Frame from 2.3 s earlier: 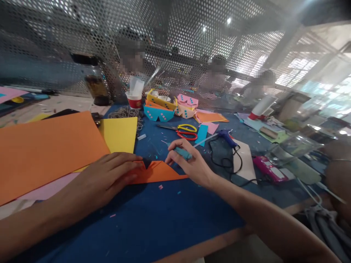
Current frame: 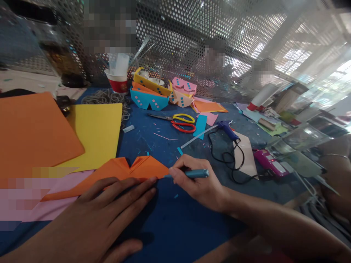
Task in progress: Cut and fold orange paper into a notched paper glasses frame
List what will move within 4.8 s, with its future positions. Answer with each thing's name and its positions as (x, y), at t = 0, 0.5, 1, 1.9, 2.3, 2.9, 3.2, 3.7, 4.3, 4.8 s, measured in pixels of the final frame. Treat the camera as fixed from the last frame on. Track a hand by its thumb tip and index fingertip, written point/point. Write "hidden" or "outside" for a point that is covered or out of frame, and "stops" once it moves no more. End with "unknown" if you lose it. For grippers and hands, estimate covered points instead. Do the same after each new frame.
folded orange paper glasses frame: (131, 172) (130, 173) (130, 173) (134, 172) (138, 170) (130, 166) (130, 165) stops
blue pen: (189, 174) (187, 175) (190, 173) (184, 168) (188, 162) (125, 186) (122, 191) stops
right hand: (165, 169)/(175, 179) (164, 173)/(172, 181) (165, 169)/(172, 179) (185, 168)/(170, 163) (186, 162)/(174, 156) (90, 185)/(101, 189) (89, 194)/(99, 196) (85, 197)/(99, 198) (89, 195)/(102, 197) (91, 196)/(102, 198)

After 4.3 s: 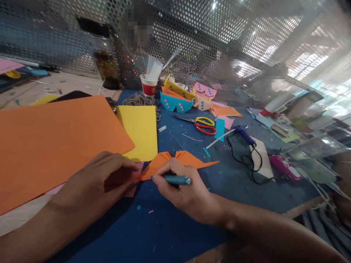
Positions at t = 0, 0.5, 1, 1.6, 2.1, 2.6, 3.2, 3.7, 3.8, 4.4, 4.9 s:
blue pen: (172, 179) (172, 180) (172, 180) (172, 223) (155, 241) (156, 232) (203, 133) (195, 137) (197, 139) stops
small translucent pen cap: (162, 129) (162, 129) (162, 129) (162, 129) (162, 129) (162, 129) (159, 127) (166, 132) (169, 133) (171, 135) (176, 137)
left hand: (137, 174)/(138, 169) (135, 173)/(136, 169) (136, 173)/(136, 169) (131, 178)/(134, 171) (123, 174)/(133, 166) (122, 171)/(131, 165) (161, 132)/(160, 123) (165, 129)/(161, 132) (168, 131)/(163, 133) (172, 134)/(166, 135) (177, 137)/(168, 137)
right hand: (152, 180)/(158, 182) (151, 180)/(157, 183) (152, 181)/(158, 185) (145, 223)/(146, 216) (129, 236)/(129, 220) (126, 229)/(131, 213) (196, 130)/(190, 125) (193, 135)/(186, 133) (193, 136)/(186, 134) (195, 137)/(190, 136) (196, 135)/(196, 140)

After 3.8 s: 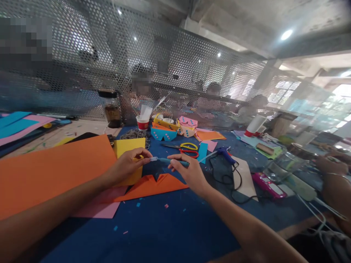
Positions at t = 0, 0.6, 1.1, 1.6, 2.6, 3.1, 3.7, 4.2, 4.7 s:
blue pen: (173, 162) (176, 163) (174, 163) (174, 163) (170, 158) (160, 152) stops
small translucent pen cap: (154, 159) (155, 161) (158, 163) (159, 164) (158, 158) (152, 155) stops
left hand: (152, 158)/(150, 160) (154, 160)/(152, 162) (157, 162)/(153, 163) (158, 165)/(156, 164) (158, 157)/(155, 157) (151, 158)/(148, 159) (153, 179)/(152, 177) (154, 183)/(152, 179) (152, 177)/(151, 175)
right hand: (169, 160)/(165, 159) (171, 161)/(169, 161) (170, 159)/(173, 164) (174, 153)/(175, 163) (176, 150)/(170, 155) (178, 173)/(179, 176) (184, 182)/(185, 184) (185, 183)/(185, 184) (183, 171)/(182, 175)

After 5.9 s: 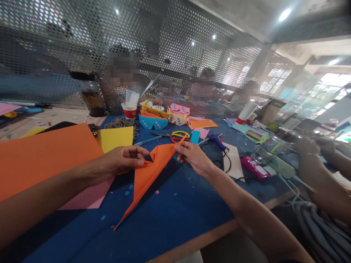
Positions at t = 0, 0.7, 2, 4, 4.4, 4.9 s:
folded orange paper glasses frame: (151, 167) (154, 179) (146, 168) stops
left hand: (145, 162)/(147, 155) (151, 178)/(152, 173) (148, 163)/(147, 154) (144, 217)/(150, 216) (140, 197)/(142, 201) (134, 202)/(147, 202)
right hand: (170, 146)/(175, 149) (163, 154)/(168, 150) (155, 183)/(149, 185) (151, 193)/(154, 193) (151, 191)/(155, 194) (152, 186)/(152, 188)

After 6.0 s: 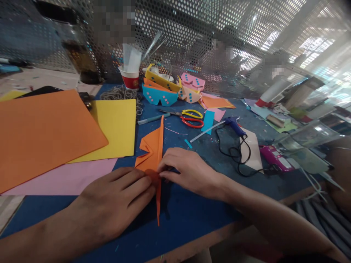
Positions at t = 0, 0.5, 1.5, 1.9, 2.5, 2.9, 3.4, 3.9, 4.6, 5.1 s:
left hand: (142, 193)/(157, 189) (144, 191)/(156, 190) (159, 178)/(153, 180) (157, 173)/(154, 179) (157, 171)/(152, 177) (153, 170)/(151, 177) (147, 177)/(152, 179) (149, 194)/(158, 184) (146, 195)/(161, 184) (146, 197)/(162, 183)
right hand: (159, 172)/(159, 175) (160, 172)/(160, 175) (163, 173)/(161, 174) (164, 173)/(164, 172) (164, 172)/(167, 169) (158, 178)/(168, 175) (164, 175)/(170, 172) (162, 175)/(168, 173) (160, 176)/(168, 174) (155, 167)/(163, 165)

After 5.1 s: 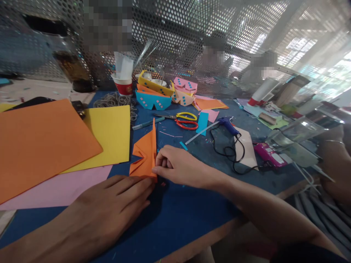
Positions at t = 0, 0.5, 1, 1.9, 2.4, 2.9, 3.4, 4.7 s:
left hand: (143, 202)/(159, 187) (143, 202)/(157, 189) (144, 205)/(157, 192) (141, 215)/(160, 195) (146, 212)/(160, 195) (144, 213)/(161, 194) (144, 213)/(161, 193) (143, 210)/(163, 190)
right hand: (151, 171)/(159, 169) (153, 169)/(159, 169) (154, 169)/(159, 169) (157, 166)/(160, 165) (156, 162)/(159, 160) (156, 158)/(160, 158) (156, 152)/(160, 151) (155, 157)/(158, 155)

